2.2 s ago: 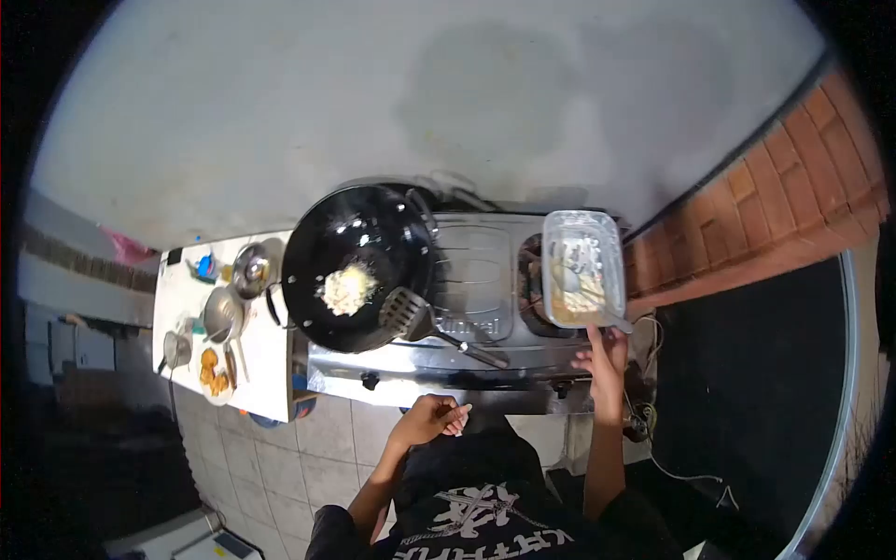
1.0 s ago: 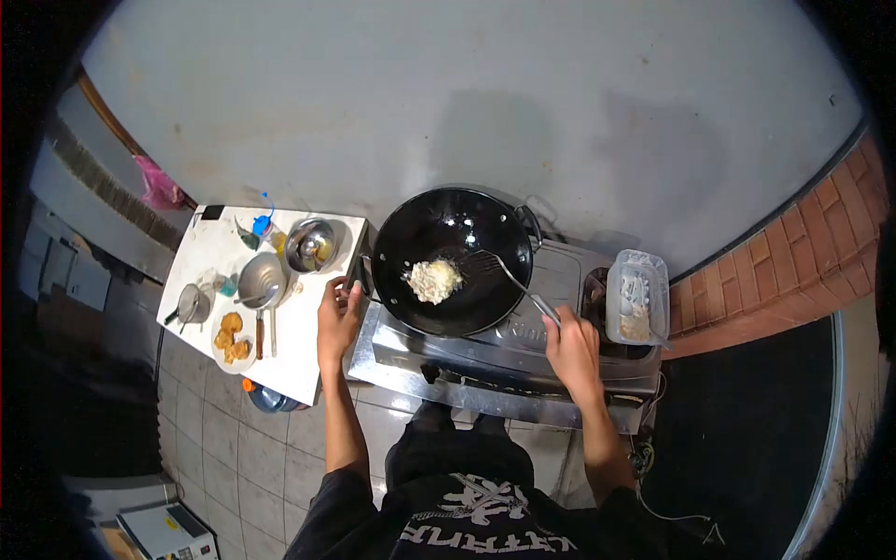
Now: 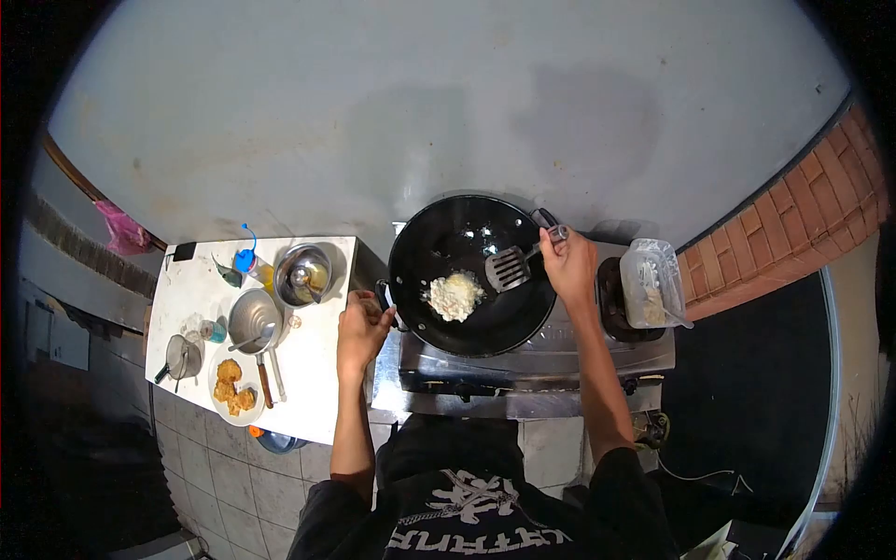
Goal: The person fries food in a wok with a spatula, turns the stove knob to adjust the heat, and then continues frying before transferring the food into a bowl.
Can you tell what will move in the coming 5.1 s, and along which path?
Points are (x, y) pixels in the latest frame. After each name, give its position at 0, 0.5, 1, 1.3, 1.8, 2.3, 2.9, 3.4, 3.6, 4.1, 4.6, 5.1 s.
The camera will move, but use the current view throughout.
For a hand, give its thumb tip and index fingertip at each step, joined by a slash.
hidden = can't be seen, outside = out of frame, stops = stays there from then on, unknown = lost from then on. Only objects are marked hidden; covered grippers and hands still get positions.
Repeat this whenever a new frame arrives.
slotted metal spatula: (524, 259) (519, 261) (474, 277) (457, 293) (518, 267) (516, 271) (520, 289) (516, 293) (516, 294) (518, 295) (515, 289) (509, 311)
right hand: (542, 231)/(552, 244) (565, 237)/(567, 249) (493, 288)/(501, 274) (471, 319)/(476, 303) (528, 257)/(538, 258) (525, 236)/(535, 243) (540, 252)/(553, 267) (537, 254)/(548, 269) (541, 255)/(553, 271) (547, 255)/(558, 273) (532, 243)/(544, 253) (534, 274)/(549, 294)

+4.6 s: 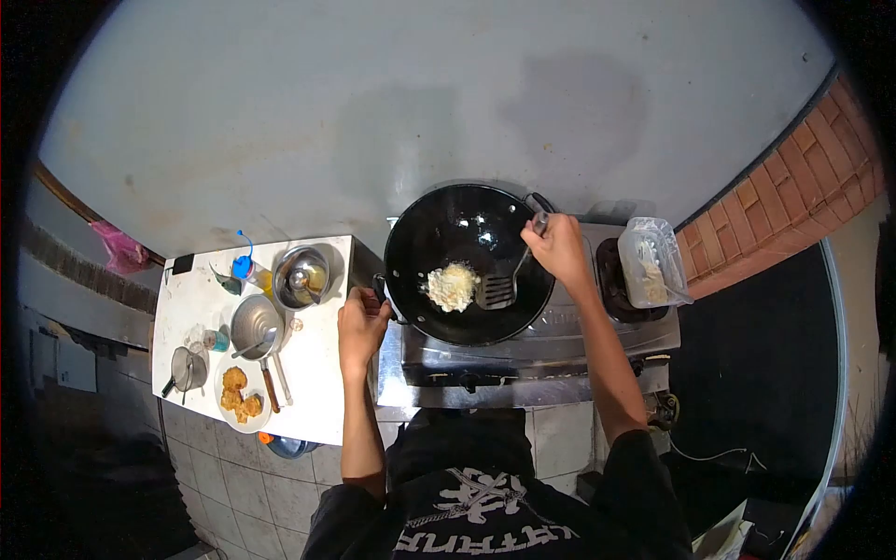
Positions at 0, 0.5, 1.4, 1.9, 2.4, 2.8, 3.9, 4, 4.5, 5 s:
slotted metal spatula: (512, 274) (507, 296) (504, 293) (506, 296) (496, 301) (493, 303) (471, 305) (468, 306) (461, 288) (460, 289)
right hand: (526, 227)/(539, 236) (529, 257)/(547, 277) (516, 233)/(534, 256) (527, 241)/(544, 265) (524, 249)/(537, 273) (509, 258)/(533, 284) (471, 286)/(492, 296) (474, 297)/(488, 302) (463, 274)/(478, 296) (452, 274)/(474, 290)

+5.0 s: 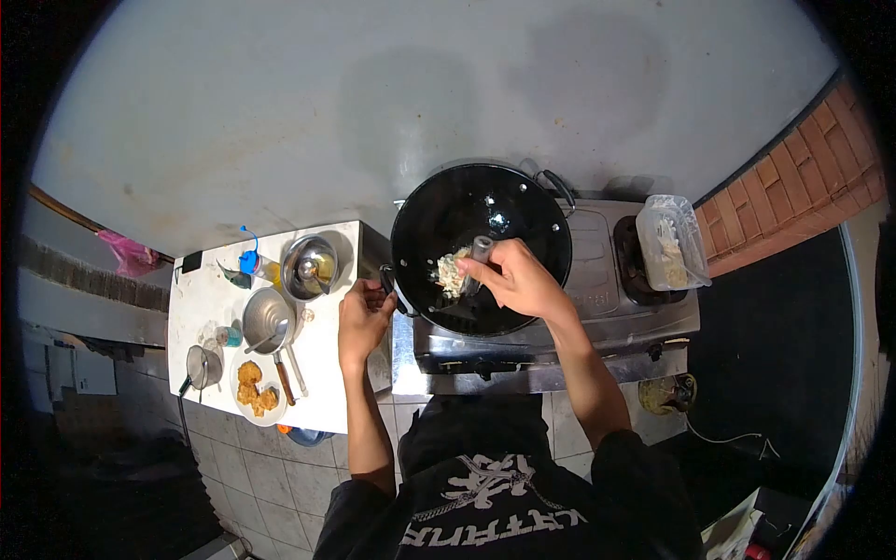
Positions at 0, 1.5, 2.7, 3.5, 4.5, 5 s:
slotted metal spatula: (469, 280) (428, 254) (482, 265) (452, 248) (489, 260) (501, 286)
pale battered fritter: (452, 274) (452, 274) (452, 274) (452, 274) (473, 250) (480, 256)
right hand: (459, 265)/(484, 280) (440, 198)/(451, 227) (469, 252)/(493, 261) (444, 216)/(458, 235) (482, 248)/(509, 256) (507, 288)/(524, 291)

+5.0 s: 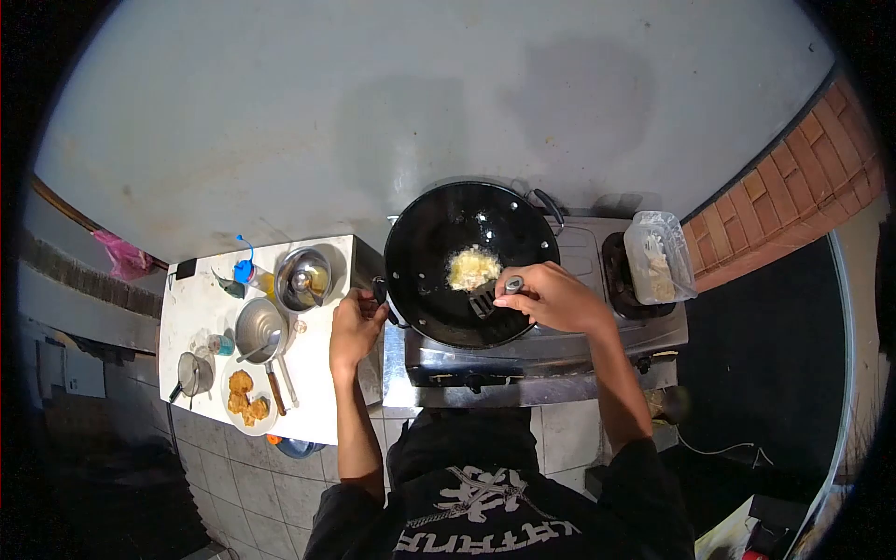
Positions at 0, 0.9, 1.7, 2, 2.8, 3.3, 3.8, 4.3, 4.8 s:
slotted metal spatula: (491, 298) (496, 283) (500, 295) (499, 288) (490, 288) (490, 280) (493, 273) (523, 261) (535, 289)
left hand: (384, 305)/(372, 298) (392, 300)/(373, 301) (393, 296)/(372, 302) (391, 297)/(371, 302) (391, 297)/(370, 298) (393, 298)/(369, 298) (391, 299)/(368, 302) (375, 314)/(357, 318) (431, 385)/(420, 385)
right hand: (497, 300)/(513, 303) (540, 299)/(531, 295) (530, 318)/(521, 310) (533, 314)/(526, 306) (515, 317)/(511, 305) (515, 297)/(511, 287) (524, 304)/(522, 287) (572, 320)/(560, 302) (587, 341)/(571, 327)

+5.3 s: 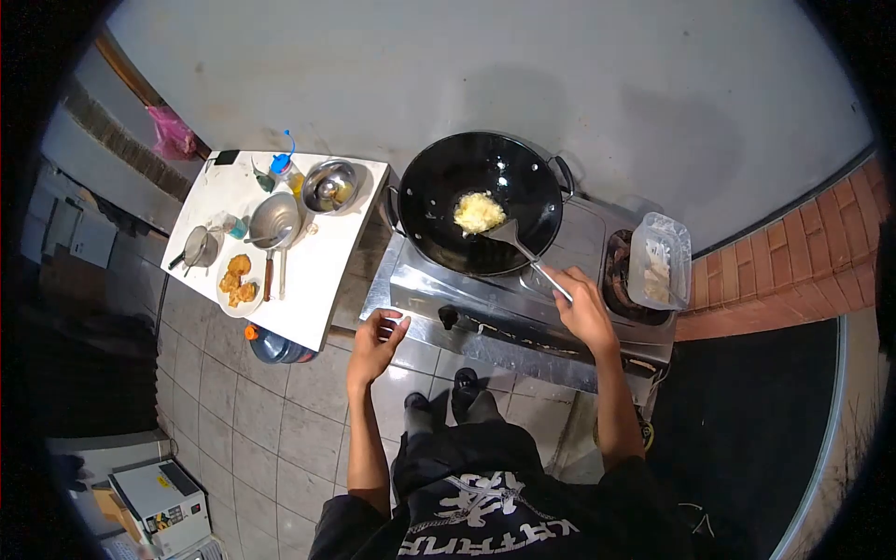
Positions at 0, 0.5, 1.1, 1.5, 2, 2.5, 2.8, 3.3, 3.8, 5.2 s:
slotted metal spatula: (521, 246) (518, 246) (516, 267) stops
left hand: (409, 322)/(399, 319) (393, 338)/(385, 333) (416, 375)/(416, 368) (416, 372)/(418, 369) (401, 373)/(401, 369) (398, 381)/(399, 378) (397, 376)/(398, 372) (398, 376)/(399, 372) (393, 383)/(395, 378) (398, 386)/(400, 382)
right hand: (561, 294)/(547, 276) (564, 296)/(560, 262) (440, 325)/(451, 321) (449, 324)/(452, 322) (445, 322)/(447, 323) (449, 315)/(452, 328) (448, 316)/(453, 325) (460, 329)/(456, 316) (461, 326)/(458, 320) (449, 318)/(456, 323)

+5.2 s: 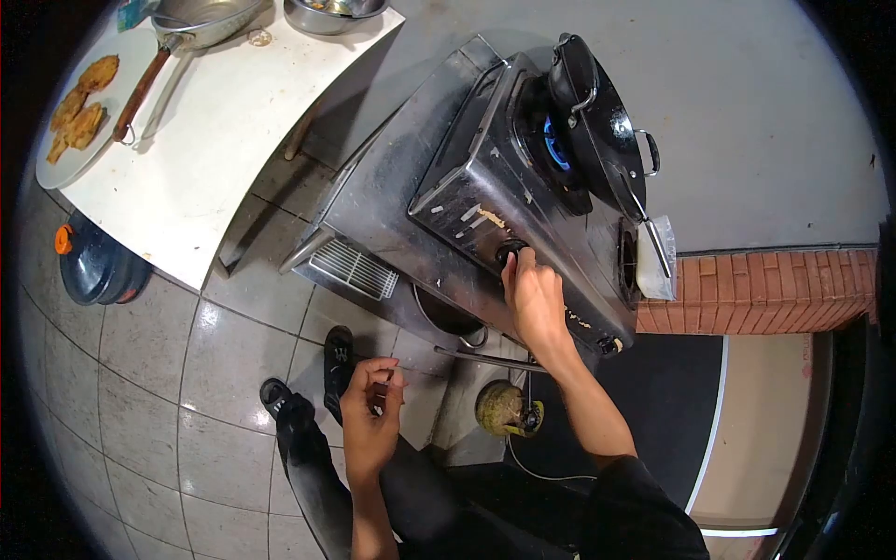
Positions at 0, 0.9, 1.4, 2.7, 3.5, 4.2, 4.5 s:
slotted metal spatula: (650, 231) (650, 231) (650, 231) (635, 206) (701, 164) (681, 149) (671, 132)
black stove knob: (511, 253) (511, 254) (510, 253) (550, 261) stops
left hand: (401, 374)/(395, 366) (405, 375)/(405, 374) (402, 375)/(403, 378) (658, 146)/(626, 145) (644, 46)/(613, 33) (607, 72)/(580, 44) (604, 70)/(575, 47)
right hand: (510, 259)/(520, 269) (511, 259)/(521, 271) (510, 256)/(521, 270) (645, 255)/(658, 240) (721, 207)/(714, 211) (702, 158)/(698, 158) (692, 143)/(688, 140)

